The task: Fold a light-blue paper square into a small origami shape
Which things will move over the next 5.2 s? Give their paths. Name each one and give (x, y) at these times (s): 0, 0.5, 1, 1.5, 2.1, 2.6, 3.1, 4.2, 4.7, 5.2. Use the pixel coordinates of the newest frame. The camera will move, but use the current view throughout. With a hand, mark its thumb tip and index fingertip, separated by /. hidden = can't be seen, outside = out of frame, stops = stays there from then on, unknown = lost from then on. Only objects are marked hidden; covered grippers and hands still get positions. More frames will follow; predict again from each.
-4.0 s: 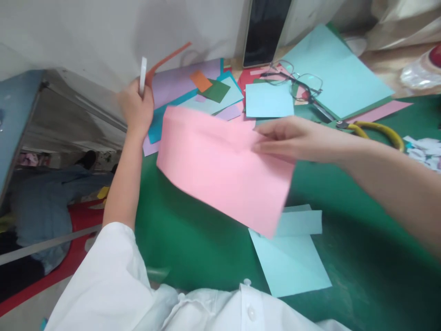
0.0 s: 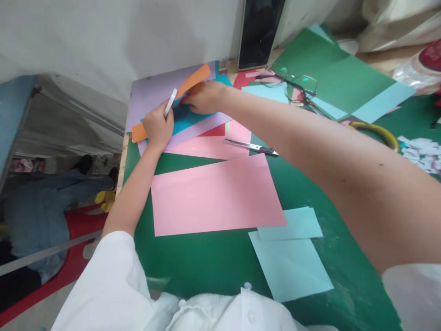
large pink paper sheet: (216, 196) (216, 196) (216, 196) (216, 196) (216, 196) (216, 196) (218, 198) (175, 139) (186, 140) (186, 140)
white tape roll: (170, 102) (184, 111) (181, 111) (179, 100) (179, 100) (179, 100) (179, 100) (179, 100) (170, 91) (184, 108)
silver utility knife: (252, 147) (252, 147) (252, 147) (252, 147) (240, 130) (222, 115) stops
long orange paper strip: (174, 99) (178, 112) (179, 113) (179, 102) stops
lavender paper sheet: (165, 99) (165, 99) (165, 99) (171, 93) (177, 92) stops
teal-blue paper sheet: (187, 112) (182, 108) (180, 108) (182, 102) (185, 98) stops
left hand: (167, 108)/(170, 104) (192, 132)/(189, 111) (189, 137)/(189, 112) (179, 125)/(183, 106) (183, 125)/(183, 107) (182, 125)/(185, 108) (210, 186)/(203, 165) (176, 118)/(171, 116) (172, 104)/(168, 106) (186, 122)/(182, 113)

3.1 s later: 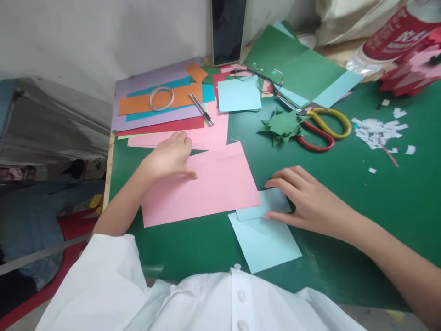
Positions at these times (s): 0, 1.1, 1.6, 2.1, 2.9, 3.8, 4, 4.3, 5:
small creased light-blue origami paper: (263, 204) (260, 204) (260, 204) (259, 204) (263, 191) (261, 188) (258, 191) (259, 187) (258, 187)
large pink paper sheet: (200, 185) (157, 133) (168, 133) stops
white tape roll: (161, 98) (161, 98) (153, 89) (165, 104) stops
left hand: (195, 176)/(187, 157) (160, 115)/(155, 113) (155, 101)/(152, 104) (167, 116)/(164, 109) (247, 205)/(255, 192) (249, 218)/(254, 196) (246, 207)/(247, 201) (246, 198)/(239, 198) (258, 229)/(260, 202)
right hand: (265, 212)/(266, 187) (262, 212)/(263, 189) (262, 211)/(264, 188) (262, 210)/(264, 188) (275, 199)/(278, 204) (274, 215)/(267, 213) (275, 211)/(278, 216) (273, 202)/(279, 207) (268, 194)/(273, 199)

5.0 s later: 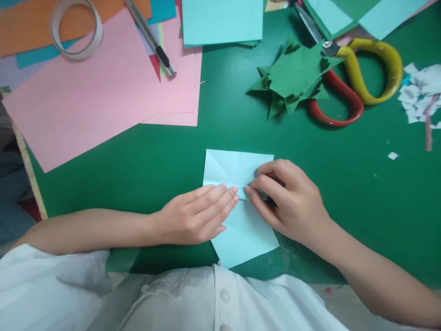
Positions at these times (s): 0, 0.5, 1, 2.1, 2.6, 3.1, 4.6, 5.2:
small creased light-blue origami paper: (238, 175) (239, 175) (239, 174) (240, 175) (241, 175) (241, 176) (250, 167) (243, 182)
left hand: (231, 231)/(237, 197) (228, 235)/(237, 196) (227, 233)/(238, 196) (227, 233)/(235, 194) (223, 229)/(235, 196) (226, 235)/(231, 193) (225, 224)/(230, 173) (222, 197)/(236, 161)
right hand: (249, 186)/(254, 192) (248, 184)/(255, 191) (247, 183)/(255, 190) (255, 182)/(270, 186) (232, 215)/(234, 193) (234, 221)/(245, 197) (292, 173)/(276, 167) (255, 199)/(246, 202)

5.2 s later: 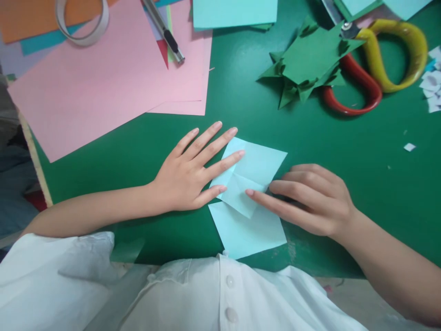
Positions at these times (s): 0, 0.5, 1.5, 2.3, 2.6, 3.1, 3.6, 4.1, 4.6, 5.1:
small creased light-blue origami paper: (251, 174) (250, 182) (250, 188) (248, 182) stops
left hand: (228, 189)/(244, 152) (227, 185)/(233, 178) (218, 187)/(246, 177) (220, 192)/(241, 178) (227, 221)/(237, 207) (232, 211)/(241, 201) (230, 210)/(244, 199) (226, 212)/(244, 197) (227, 216)/(249, 194) (228, 219)/(249, 194)
right hand: (263, 190)/(254, 193) (263, 209)/(250, 202) (258, 203)/(256, 204) (251, 182)/(254, 183) (250, 182)/(254, 183) (251, 182)/(254, 182) (257, 177)/(264, 179) stops

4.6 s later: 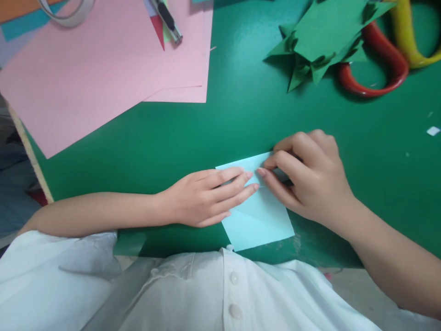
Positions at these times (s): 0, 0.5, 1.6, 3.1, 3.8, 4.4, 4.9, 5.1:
left hand: (231, 210)/(254, 186) (231, 213)/(254, 186) (233, 213)/(253, 185) (232, 212)/(254, 184) (233, 218)/(256, 187) (232, 210)/(244, 188) (216, 207)/(217, 196) (217, 205)/(216, 195)
right hand: (261, 166)/(270, 170) (261, 167)/(270, 171) (271, 163)/(280, 167) (284, 177)/(302, 129) (260, 171)/(272, 164) (259, 172)/(270, 163) (260, 172)/(273, 162) (256, 175)/(275, 163)

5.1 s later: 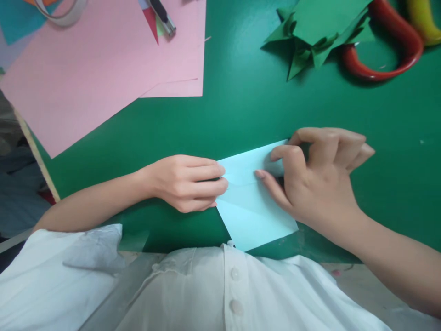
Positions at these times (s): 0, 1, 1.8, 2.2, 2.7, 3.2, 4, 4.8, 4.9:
small creased light-blue origami paper: (253, 166) (255, 163) (264, 145) (250, 151) stops
left hand: (217, 200)/(216, 190) (215, 207)/(232, 182) (236, 213)/(246, 168) (235, 211)/(245, 170) (230, 203)/(250, 162) (228, 206)/(253, 166) (221, 209)/(231, 180) (218, 207)/(229, 186) (219, 206)/(232, 185)
right hand: (257, 169)/(276, 157) (301, 172)/(290, 175) (262, 177)/(256, 180) (269, 179)/(271, 183) (264, 183)/(260, 186) (270, 187)/(264, 189) (256, 163)/(258, 165) stops

